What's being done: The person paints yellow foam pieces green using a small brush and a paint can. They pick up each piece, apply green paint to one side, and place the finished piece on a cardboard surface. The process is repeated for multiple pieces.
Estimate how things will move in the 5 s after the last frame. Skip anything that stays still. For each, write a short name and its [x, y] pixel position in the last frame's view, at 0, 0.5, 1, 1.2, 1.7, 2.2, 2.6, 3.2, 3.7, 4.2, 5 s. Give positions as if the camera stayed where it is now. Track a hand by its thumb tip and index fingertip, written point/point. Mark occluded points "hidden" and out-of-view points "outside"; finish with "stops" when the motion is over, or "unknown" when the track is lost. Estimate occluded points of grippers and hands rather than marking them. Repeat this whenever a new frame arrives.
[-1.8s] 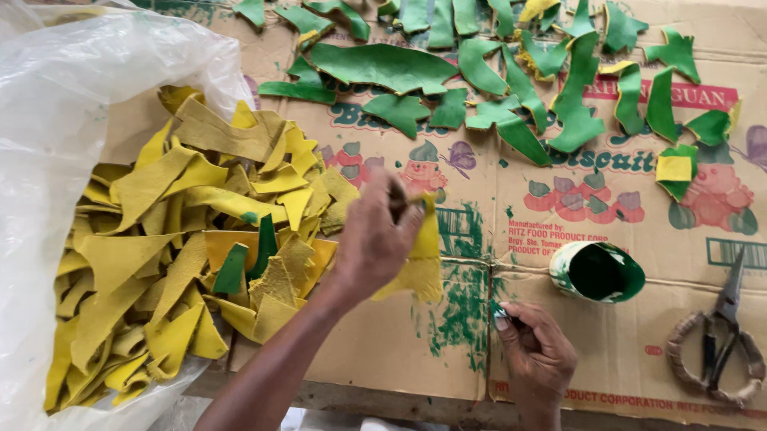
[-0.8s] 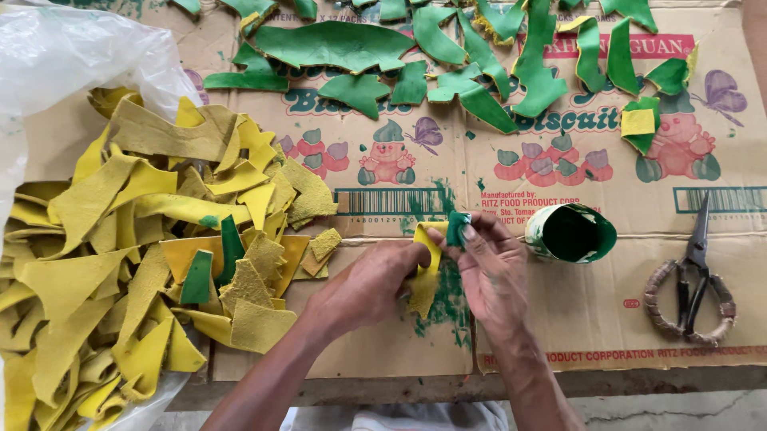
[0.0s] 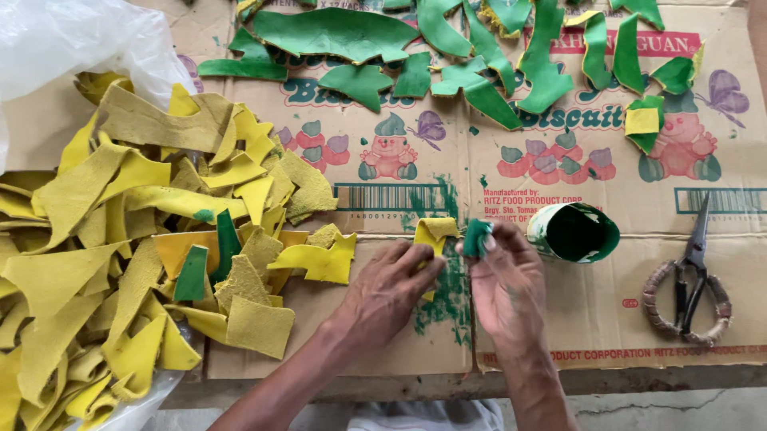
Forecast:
green-stained paint sponge: [476, 237] [501, 260] [495, 211] [487, 178] [475, 162] [522, 254] [539, 266] [501, 258] [484, 256] [489, 254] [466, 259]
long foam strip: [434, 239] [439, 242] [443, 225] [445, 217] [456, 216] [440, 260] [437, 275] [417, 279] [418, 261] [425, 269] [441, 286]
left hand: [419, 291]/[440, 259] [427, 288]/[442, 242] [471, 259]/[458, 194] [475, 295]/[467, 229] [469, 268]/[462, 207] [482, 205]/[464, 193] [447, 225]/[459, 202] [421, 243]/[417, 232] [421, 305]/[407, 263] [421, 292]/[412, 251] [411, 286]/[422, 250]
right hand: [490, 242]/[491, 228] [519, 268]/[518, 251] [514, 220]/[517, 199] [505, 182]/[505, 169] [489, 164]/[491, 151] [540, 263]/[539, 242] [559, 275]/[551, 259] [519, 266]/[515, 245] [501, 265]/[497, 246] [506, 262]/[503, 241] [481, 262]/[478, 248]

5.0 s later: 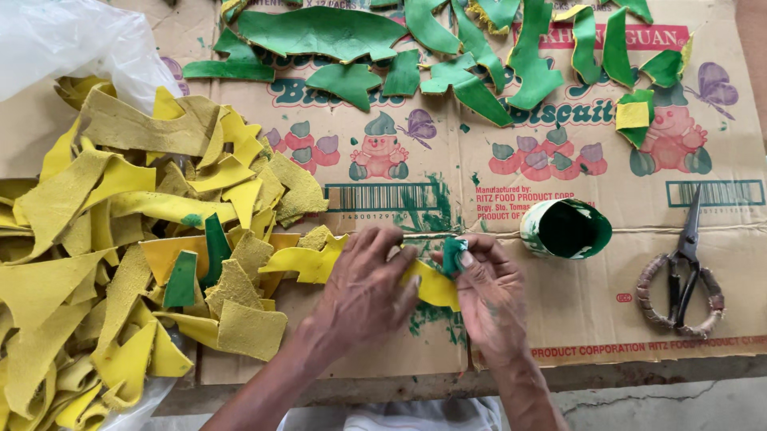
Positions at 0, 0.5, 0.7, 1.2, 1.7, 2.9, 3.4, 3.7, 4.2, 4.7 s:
green-stained paint sponge: [453, 255] [447, 264] [455, 262] [481, 255] [476, 255] [459, 242] stops
long foam strip: [429, 283] [421, 284] [420, 277] [408, 202] [397, 221] [397, 242] [394, 233] [392, 215] [395, 229] [404, 242]
left hand: [400, 283]/[410, 247] [407, 278]/[391, 241] [396, 255]/[390, 234] [393, 184]/[393, 180] [410, 275]/[409, 266] [393, 308]/[404, 263] [428, 316]/[414, 258] [428, 286]/[402, 229] [419, 305]/[417, 256] [397, 280]/[402, 254]
right hand: [468, 257]/[465, 244] [459, 268]/[460, 251] [469, 264]/[471, 245] [497, 266]/[496, 245] [492, 263]/[492, 246] [473, 245]/[473, 228] stops

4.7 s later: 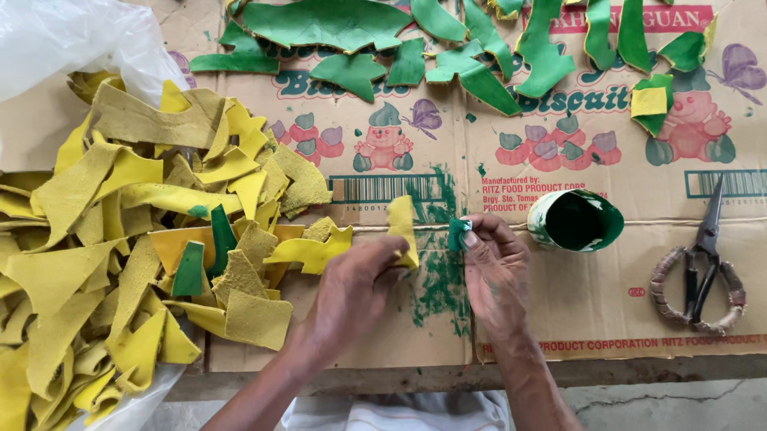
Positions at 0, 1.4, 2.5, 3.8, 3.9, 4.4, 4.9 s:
green-stained paint sponge: [458, 233] [492, 257] [572, 214] [424, 226] [423, 224] [424, 228] [428, 222]
long foam strip: [403, 232] [423, 296] [428, 272] [425, 270] stops
left hand: [396, 270]/[401, 244] [407, 246]/[418, 237] [426, 275]/[420, 230] [416, 295]/[423, 257] [417, 295]/[419, 263] [413, 298]/[401, 284] [411, 299]/[400, 283]
right hand: [472, 239]/[473, 221] [507, 265]/[511, 239] [583, 213]/[576, 202] [435, 229]/[426, 215] [434, 226]/[422, 213] [433, 229]/[424, 218] [433, 218]/[430, 212]

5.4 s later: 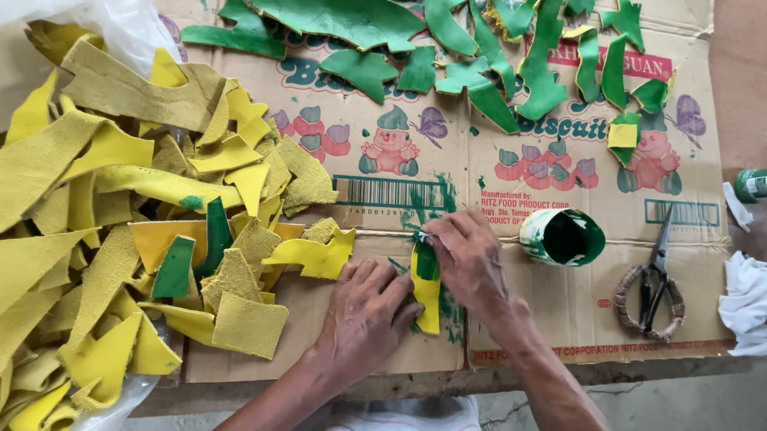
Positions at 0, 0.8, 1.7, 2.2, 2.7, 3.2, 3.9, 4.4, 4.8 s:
green-stained paint sponge: [422, 237] [422, 304] [436, 312] [432, 298] [422, 286] [423, 310] [431, 321] [440, 232] [466, 228]
long foam strip: [425, 281] [432, 273] [433, 270] [429, 266] [426, 261] [432, 263] [433, 267] stops
left hand: [417, 311]/[408, 293] [441, 237]/[472, 229] [432, 218]/[441, 192] [428, 211]/[438, 187] [429, 211]/[436, 186] [429, 214]/[431, 190] stops
right hand: [433, 239]/[428, 228] [448, 318]/[428, 289] [448, 320]/[439, 303] [444, 301]/[434, 287] [439, 292]/[421, 274] [445, 318]/[427, 299] [451, 335]/[435, 309] [444, 234]/[441, 220] [466, 228]/[468, 214]

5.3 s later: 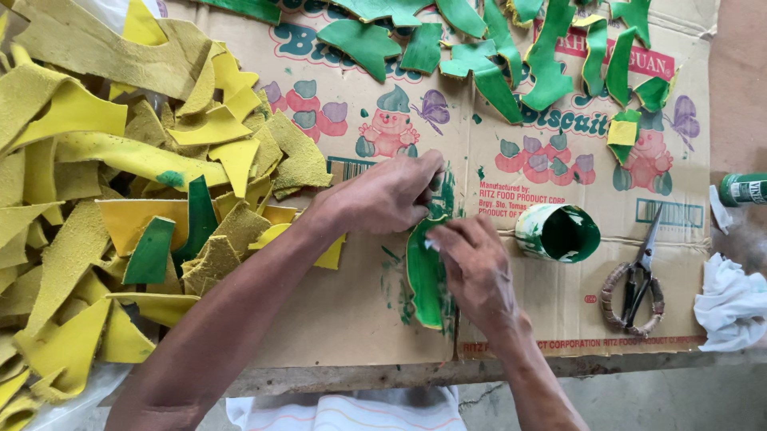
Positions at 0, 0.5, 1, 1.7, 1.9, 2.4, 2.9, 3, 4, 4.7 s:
green-stained paint sponge: [430, 243] [425, 232] [412, 315] [437, 306] [446, 231] [413, 327] [454, 296] [458, 297] [452, 290] [464, 290]
long foam strip: [424, 273] [416, 273] [415, 261] [420, 264] [421, 265] [419, 258] [424, 244] [424, 244] [599, 127] [667, 109]
left hand: [423, 209]/[428, 180] [422, 210]/[427, 178] [420, 204]/[425, 174] [420, 204]/[423, 176] [423, 209]/[423, 179] [419, 201]/[422, 174] [438, 149]/[449, 139] [445, 175]/[440, 142] [564, 154]/[585, 96] [640, 89]/[691, 48]
right hand: [441, 246]/[432, 232] [434, 236]/[425, 220] [428, 313]/[409, 302] [452, 308]/[439, 298] [454, 234]/[449, 217] [431, 335]/[417, 319] [453, 299]/[460, 286] [456, 295]/[464, 285] [446, 286]/[458, 276] [460, 287]/[470, 276]

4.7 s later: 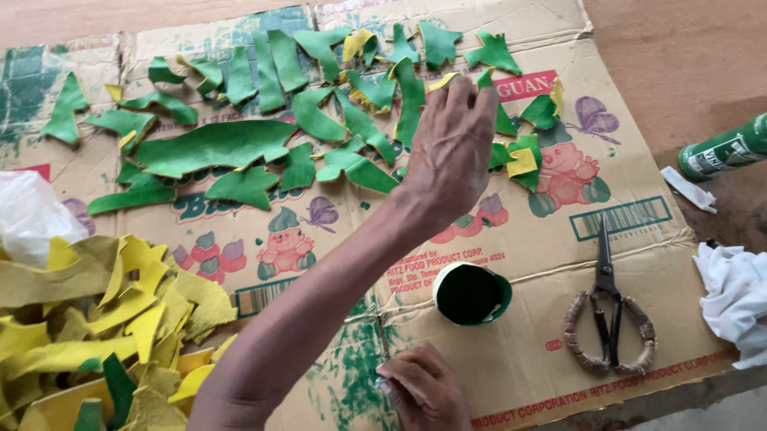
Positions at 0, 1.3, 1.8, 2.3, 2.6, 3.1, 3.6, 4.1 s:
green-stained paint sponge: [382, 382] [376, 365] [375, 363] [382, 358] [387, 354] [392, 353] [393, 354] [305, 333]
long foam strip: [500, 154] [459, 168] stops
notched yellow foam piece: hidden [170, 388] [257, 401] [289, 369] [281, 344] [270, 363] [279, 352] [259, 352]
left hand: [469, 147]/[484, 104] [204, 373]/[204, 356] [282, 344]/[313, 320] [333, 362]/[308, 302] [359, 424]/[353, 357] [319, 411]/[292, 345] outside/[333, 375] outside/[320, 378]
right hand: [382, 379]/[383, 367] [378, 366]/[379, 353] [378, 365]/[380, 354] [384, 363]/[387, 350] [390, 360]/[393, 347] [396, 361]/[398, 345] [396, 359]/[399, 346] [315, 336]/[305, 327]

